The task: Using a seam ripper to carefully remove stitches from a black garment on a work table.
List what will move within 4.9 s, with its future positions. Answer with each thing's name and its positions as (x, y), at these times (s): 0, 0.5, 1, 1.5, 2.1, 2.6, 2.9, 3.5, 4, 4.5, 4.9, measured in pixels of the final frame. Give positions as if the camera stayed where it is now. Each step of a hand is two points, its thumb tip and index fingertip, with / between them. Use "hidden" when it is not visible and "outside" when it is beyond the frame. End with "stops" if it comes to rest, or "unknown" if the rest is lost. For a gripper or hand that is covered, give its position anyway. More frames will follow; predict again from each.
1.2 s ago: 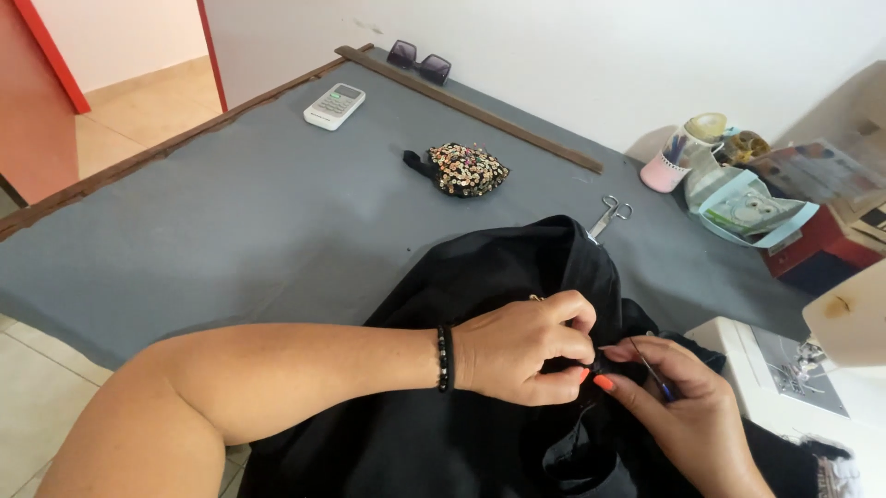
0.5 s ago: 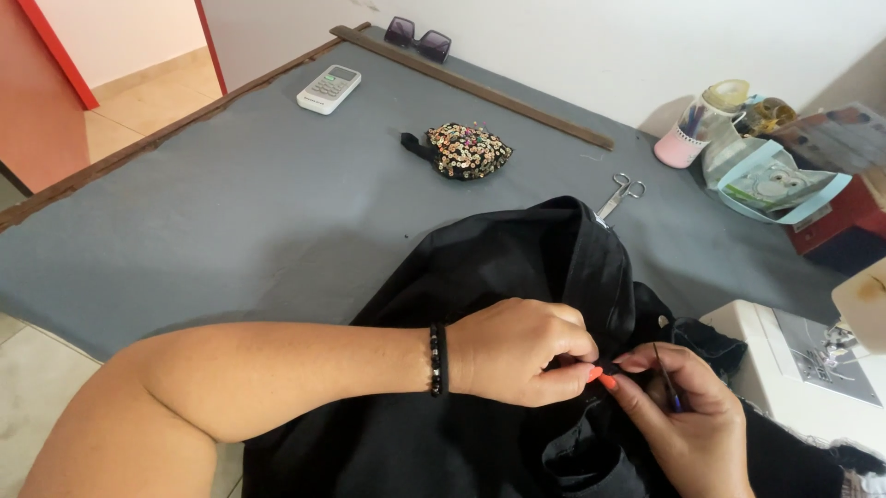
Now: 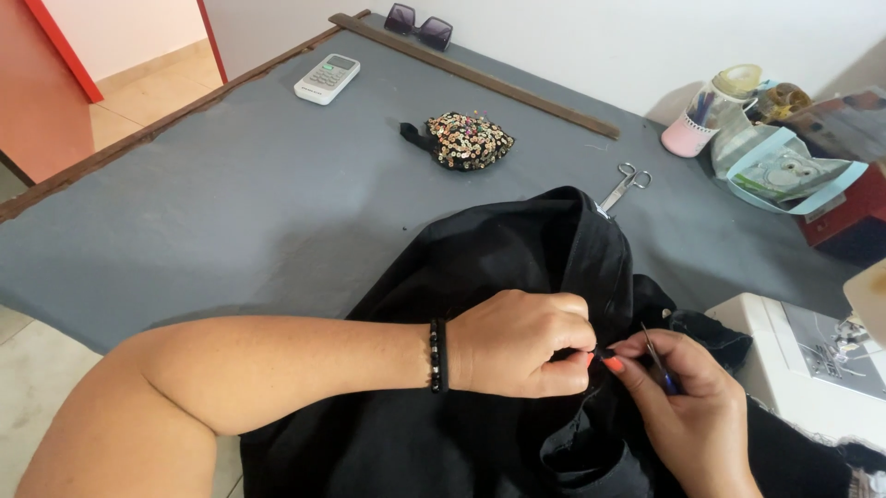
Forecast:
black garment: (512, 409) (526, 413) (541, 410) (547, 409) (553, 390) (540, 390) (535, 393) (533, 401) (535, 401) (532, 415) (535, 395)
blue-handled thread snips: (662, 368) (666, 368) (668, 367) (666, 342) (639, 376) (624, 375) (616, 374) (614, 378) (612, 380) (663, 382) (713, 384)
left hand: (580, 361)/(562, 364) (607, 366)/(594, 343) (615, 354)/(591, 358) (637, 365)/(622, 375) (619, 344)/(612, 353) (601, 343)/(619, 347) (597, 346)/(618, 346) (596, 351)/(596, 361) (586, 347)/(596, 362) (594, 362)/(588, 364) (603, 341)/(601, 342)
right hand: (613, 362)/(625, 355) (619, 361)/(625, 353) (628, 359)/(627, 353) (636, 345)/(630, 330) (658, 369)/(613, 408) (645, 377)/(617, 423) (633, 380)/(620, 428) (622, 381)/(633, 434) (629, 382)/(629, 436) (618, 385)/(633, 440) (643, 376)/(676, 358)

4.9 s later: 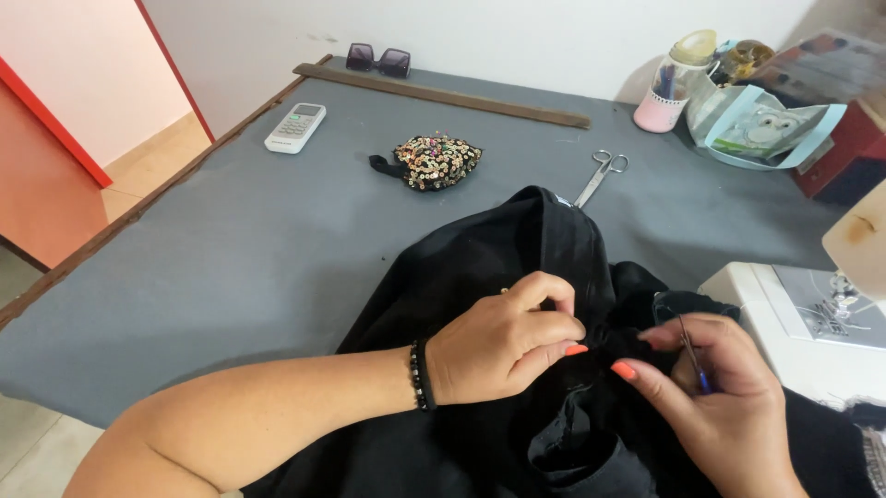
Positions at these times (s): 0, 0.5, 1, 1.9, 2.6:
black garment: (518, 407) (515, 415) (519, 411) (518, 389) (512, 417)
blue-handled thread snips: (696, 365) (669, 341) (681, 358) (699, 331) (674, 353)
left hand: (570, 342)/(570, 343) (570, 360)/(565, 371) (601, 373)/(562, 370) (591, 332)/(564, 349) (623, 373)/(581, 324)
right hand: (626, 369)/(655, 344) (635, 348)/(645, 331) (632, 360)/(636, 350) (667, 325)/(660, 333) (636, 353)/(635, 346)

